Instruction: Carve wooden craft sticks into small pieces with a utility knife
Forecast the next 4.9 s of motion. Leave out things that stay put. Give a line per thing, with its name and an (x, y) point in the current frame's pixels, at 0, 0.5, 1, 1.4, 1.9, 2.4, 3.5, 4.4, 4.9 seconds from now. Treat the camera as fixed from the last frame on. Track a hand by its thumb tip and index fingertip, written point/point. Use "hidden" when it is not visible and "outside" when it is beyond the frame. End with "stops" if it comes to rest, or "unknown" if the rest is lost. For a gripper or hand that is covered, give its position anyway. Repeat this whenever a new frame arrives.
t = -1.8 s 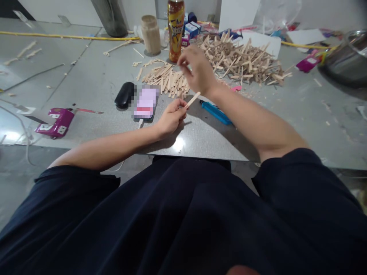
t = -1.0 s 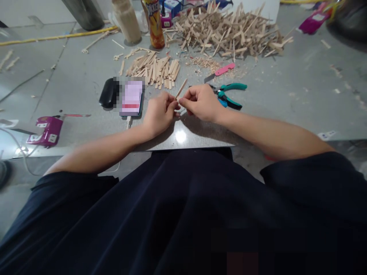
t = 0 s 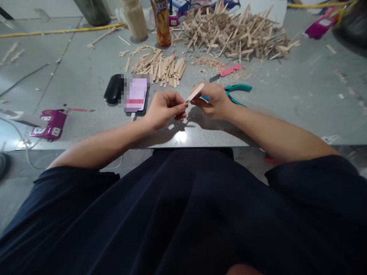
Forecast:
slotted wooden craft stick: (194, 94) (188, 94) (188, 83) (189, 87) (176, 88) (176, 97) (182, 102) stops
wooden craft stick: (194, 93) (189, 94) (188, 97) (189, 95) (195, 128) (183, 89) (195, 122) stops
left hand: (192, 106)/(183, 109) (193, 106)/(178, 108) (186, 97)/(179, 99) (186, 100)/(178, 102) (177, 84)/(170, 91) (176, 100)/(177, 103) (182, 121)/(185, 123) stops
right hand: (186, 104)/(190, 106) (187, 98)/(196, 99) (185, 96)/(192, 101) (185, 93)/(193, 97) (198, 126)/(199, 128) (186, 90)/(189, 92) (201, 92)/(204, 95) (204, 157)/(214, 161) (197, 132)/(207, 133)

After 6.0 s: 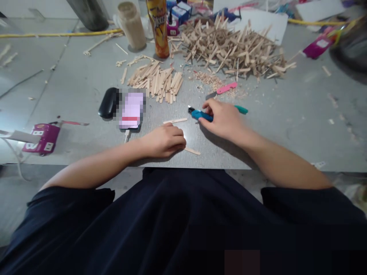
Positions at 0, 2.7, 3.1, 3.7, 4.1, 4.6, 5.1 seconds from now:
blue utility knife: (208, 118) hidden hidden (219, 174) (215, 175) stops
left hand: (182, 145)/(182, 147) (175, 158)/(181, 150) (175, 158)/(180, 152) (177, 156)/(181, 151) stops

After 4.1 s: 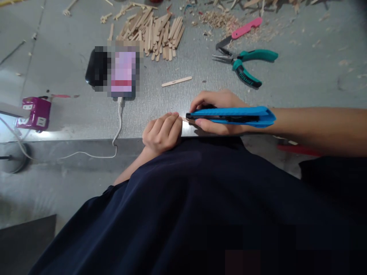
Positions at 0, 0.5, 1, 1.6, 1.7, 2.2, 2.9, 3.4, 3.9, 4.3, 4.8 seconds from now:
blue utility knife: (232, 117) (231, 117) (231, 118) (233, 119) (232, 120) (231, 119) (230, 124) (233, 123) (234, 124) (235, 123) (238, 123)

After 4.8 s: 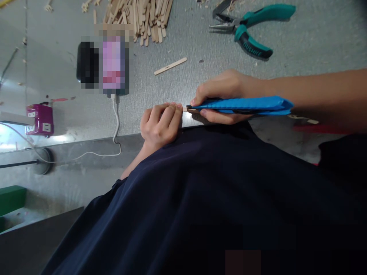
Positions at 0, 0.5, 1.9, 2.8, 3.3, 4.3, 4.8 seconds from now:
blue utility knife: (242, 105) (246, 106) (238, 103) (245, 104) (249, 102) (243, 90) (243, 84)
left hand: (177, 110)/(183, 109) (177, 113)/(183, 107) (179, 114)/(181, 108) (178, 113)/(181, 109) (178, 114)/(182, 109) (175, 118)/(183, 110) (177, 119)/(184, 112)
right hand: (204, 111)/(194, 109) (207, 112)/(199, 111) (198, 112)/(190, 107) (206, 114)/(197, 110) (210, 114)/(201, 111) (200, 109)/(192, 99) (198, 106)/(190, 98)

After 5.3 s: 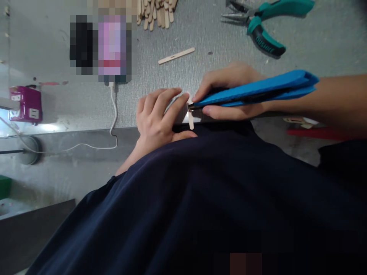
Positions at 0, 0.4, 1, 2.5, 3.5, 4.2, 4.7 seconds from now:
blue utility knife: (255, 90) (254, 90) (258, 86) (267, 93) (259, 92) (258, 95) (259, 90)
left hand: (199, 142)/(188, 96) (206, 128)/(190, 94) (205, 131)/(192, 94) (203, 133)/(193, 94) (203, 131)/(193, 94) (204, 133)/(190, 94) (203, 129)/(193, 98)
right hand: (206, 112)/(197, 106) (206, 113)/(196, 106) (208, 110)/(197, 107) (207, 114)/(197, 111) (205, 115)/(194, 112) (207, 115)/(198, 115) (207, 114)/(200, 114)

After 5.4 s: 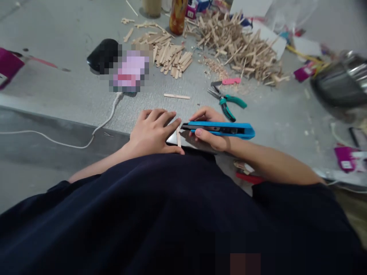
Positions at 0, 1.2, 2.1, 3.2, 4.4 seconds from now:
blue utility knife: (219, 129) (230, 138) (235, 138) (234, 148) (230, 144)
wooden craft stick: (179, 137) (189, 138) (188, 135) (192, 140) (191, 139)
left hand: (186, 153)/(180, 120) (185, 150)/(181, 131) (185, 147)/(186, 130) (195, 148)/(185, 134) (191, 145)/(182, 136)
right hand: (190, 136)/(188, 123) (231, 130)/(216, 130) (235, 126)/(221, 132) (236, 142)/(216, 141) (229, 141)/(211, 141)

